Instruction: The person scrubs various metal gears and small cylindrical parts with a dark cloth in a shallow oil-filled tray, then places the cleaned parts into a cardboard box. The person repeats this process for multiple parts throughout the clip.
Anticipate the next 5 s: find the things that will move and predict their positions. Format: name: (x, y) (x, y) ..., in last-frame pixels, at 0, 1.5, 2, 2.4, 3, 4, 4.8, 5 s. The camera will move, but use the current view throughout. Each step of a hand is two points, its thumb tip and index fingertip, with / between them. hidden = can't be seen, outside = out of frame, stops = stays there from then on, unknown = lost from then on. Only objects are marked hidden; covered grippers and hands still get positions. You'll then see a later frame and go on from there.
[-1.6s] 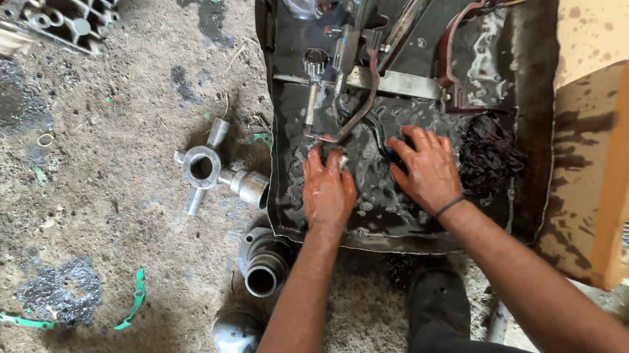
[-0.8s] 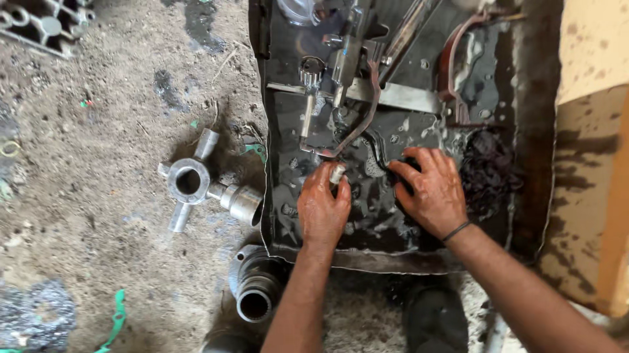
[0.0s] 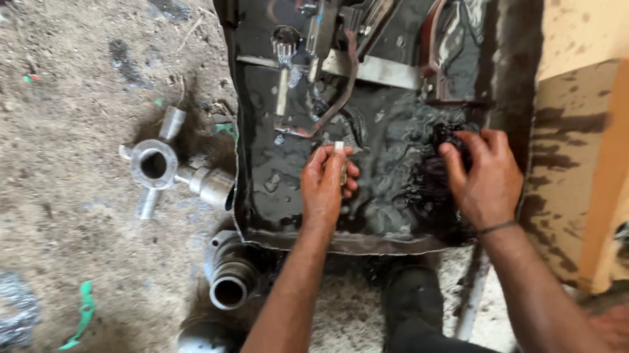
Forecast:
short silver cylindrical part: (341, 160) (361, 180) (378, 181) (398, 188) (449, 160) outside outside outside
dark cleaning cloth: (442, 169) (408, 174) (425, 173) stops
left hand: (338, 156)/(349, 155) (354, 166)/(361, 174) (369, 162)/(371, 174) (407, 180)/(397, 177) (324, 170)/(325, 176) (283, 150)/(293, 151) (339, 162)/(344, 163) (343, 157)/(352, 156)
right hand: (435, 158)/(458, 139) (405, 188)/(411, 153) (403, 190)/(398, 166) (414, 194)/(405, 185) (490, 174)/(484, 154) outside outside outside

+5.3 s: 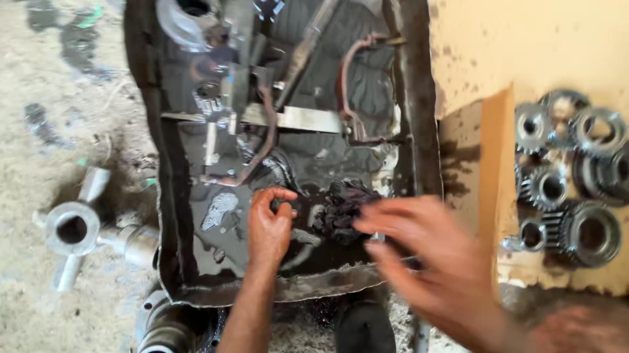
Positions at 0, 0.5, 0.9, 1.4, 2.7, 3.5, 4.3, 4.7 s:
dark cleaning cloth: (346, 208) (360, 213) (355, 220) (380, 269) stops
left hand: (288, 198)/(294, 192) (271, 207)/(255, 193) (279, 213)/(268, 199) (275, 206)/(269, 188) (280, 210)/(269, 188) (273, 198)/(264, 192) (322, 206)/(318, 205) (312, 203)/(309, 204)
right hand: (380, 241)/(376, 211) (367, 218)/(367, 186) (372, 220)/(373, 187) (352, 205)/(339, 183) (328, 207)/(314, 183) (352, 193)/(354, 176) (357, 198)/(366, 180) (368, 189)/(375, 176)

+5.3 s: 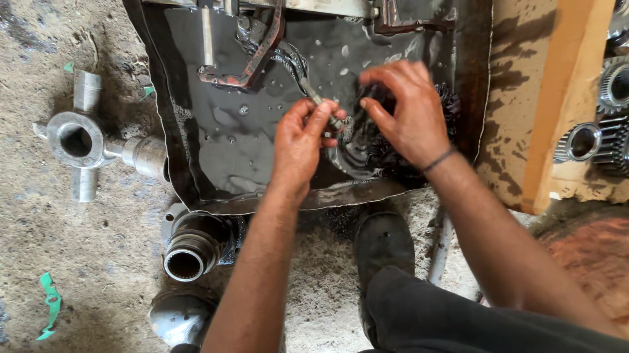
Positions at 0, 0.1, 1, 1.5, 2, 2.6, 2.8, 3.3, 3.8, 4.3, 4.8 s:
steel bolt: (320, 104) (315, 102) (325, 104) (326, 108) (325, 110) (335, 111) (322, 102) (347, 100) (338, 104) (303, 127) (296, 129)
steel bolt: hidden hidden hidden (424, 87) (404, 102) (347, 107) (333, 95) (343, 89) (328, 89) (311, 118) (305, 120)
left hand: (326, 105)/(336, 106) (319, 104)/(330, 102) (324, 133)/(344, 86) (325, 137)/(349, 92) (332, 136)/(350, 98) (337, 115)/(357, 91) (321, 94)/(341, 78) (344, 97)/(358, 88) (341, 97)/(348, 98) (304, 124)/(336, 97) (307, 120)/(323, 105)
right hand: (364, 108)/(364, 85) (374, 113)/(370, 85) (385, 135)/(383, 117) (413, 94)/(416, 86) (431, 80)/(416, 73) (365, 114)/(374, 86) (349, 144)/(366, 125) (383, 123)/(397, 103) (377, 121)/(391, 94) (419, 115)/(422, 97) (398, 136)/(418, 87)

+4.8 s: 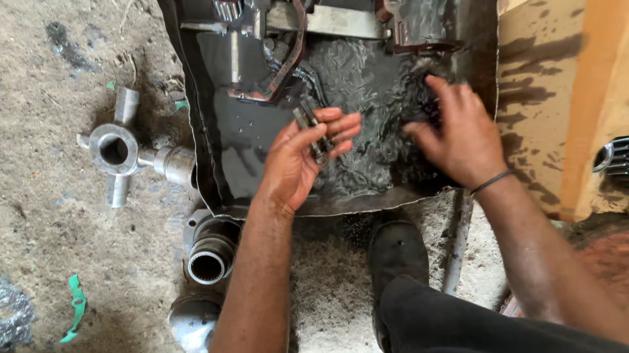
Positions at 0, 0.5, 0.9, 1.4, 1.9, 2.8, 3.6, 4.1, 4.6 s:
dark cleaning cloth: (428, 132) (408, 143) (308, 145) (436, 67) (434, 76) (419, 74) (332, 131) (396, 106) (385, 128)
steel bolt: (310, 134) (305, 139) (296, 132) (284, 123) (301, 130) (313, 151) (312, 151) stops
steel bolt: (317, 126) (313, 132) (311, 129) (308, 126) (306, 123) (326, 139) (329, 139) (331, 138) (320, 137)
left hand: (320, 126)/(335, 111) (313, 122)/(327, 118) (320, 131)/(331, 121) (297, 105)/(313, 120) (312, 115)/(321, 115) (318, 122)/(333, 123) (333, 139)/(341, 129) (323, 132)/(336, 125) (309, 133)/(323, 122)
right hand: (408, 141)/(428, 92) (404, 145)/(398, 118) (300, 159)/(302, 116) (415, 90)/(436, 57) (384, 153)/(373, 132) (391, 130)/(393, 85) (330, 139)/(342, 126) (391, 128)/(384, 88) (385, 123)/(376, 115)

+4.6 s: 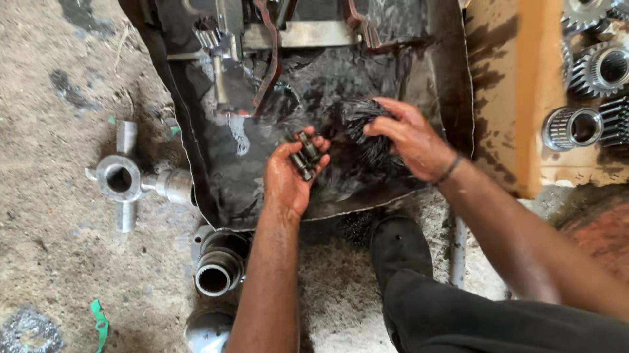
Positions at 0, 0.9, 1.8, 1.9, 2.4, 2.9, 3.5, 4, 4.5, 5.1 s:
dark cleaning cloth: (368, 129) (336, 136) (391, 82) (385, 92) (298, 158) (333, 134) (325, 156) (375, 102) (372, 132) (350, 140)
steel bolt: (299, 160) (308, 160) (293, 150) (293, 150) (298, 147) (303, 143) (307, 155) (310, 166) (309, 167) (324, 165)
steel bolt: (309, 146) hidden (306, 147) (304, 147) hidden hidden hidden (323, 150) (312, 148) hidden
left hand: (298, 143)/(310, 131) (316, 145)/(318, 136) (316, 157)/(316, 141) (314, 156)/(313, 140) (306, 142)/(307, 131) (326, 154)/(320, 131) (307, 143)/(319, 137) (308, 141)/(326, 143) (297, 134)/(308, 136) (311, 137)/(322, 131)
right hand: (365, 126)/(358, 119) (329, 152)/(323, 132) (378, 141)/(374, 100) (363, 144)/(356, 115) (292, 164)/(287, 131) (336, 147)/(333, 125) (339, 170)/(313, 138) (372, 104)/(368, 75) (363, 139)/(348, 120) (341, 137)/(331, 120)

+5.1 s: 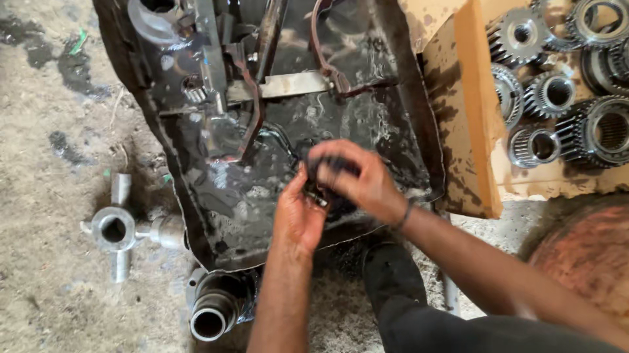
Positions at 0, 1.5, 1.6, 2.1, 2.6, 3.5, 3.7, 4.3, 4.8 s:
dark cleaning cloth: (334, 175) (283, 183) (271, 195) (304, 147) (358, 151) stops
steel bolt: (316, 197) hidden hidden hidden (314, 160) (349, 123) outside outside outside
steel bolt: hidden hidden hidden hidden hidden (358, 124) (395, 93) (473, 26) outside
left hand: (302, 172)/(312, 167) (291, 184)/(294, 170) (290, 188)/(297, 171) (302, 173)/(304, 157) (314, 174)/(303, 151) (294, 172)/(296, 166) (305, 178)/(306, 173) (304, 179)/(305, 181) (300, 171)/(302, 175)
right hand: (326, 172)/(317, 158) (286, 203)/(284, 182) (272, 208)/(259, 187) (291, 150)/(296, 133) (317, 174)/(323, 146) (341, 133)/(333, 129) (456, 6)/(436, 2) outside outside

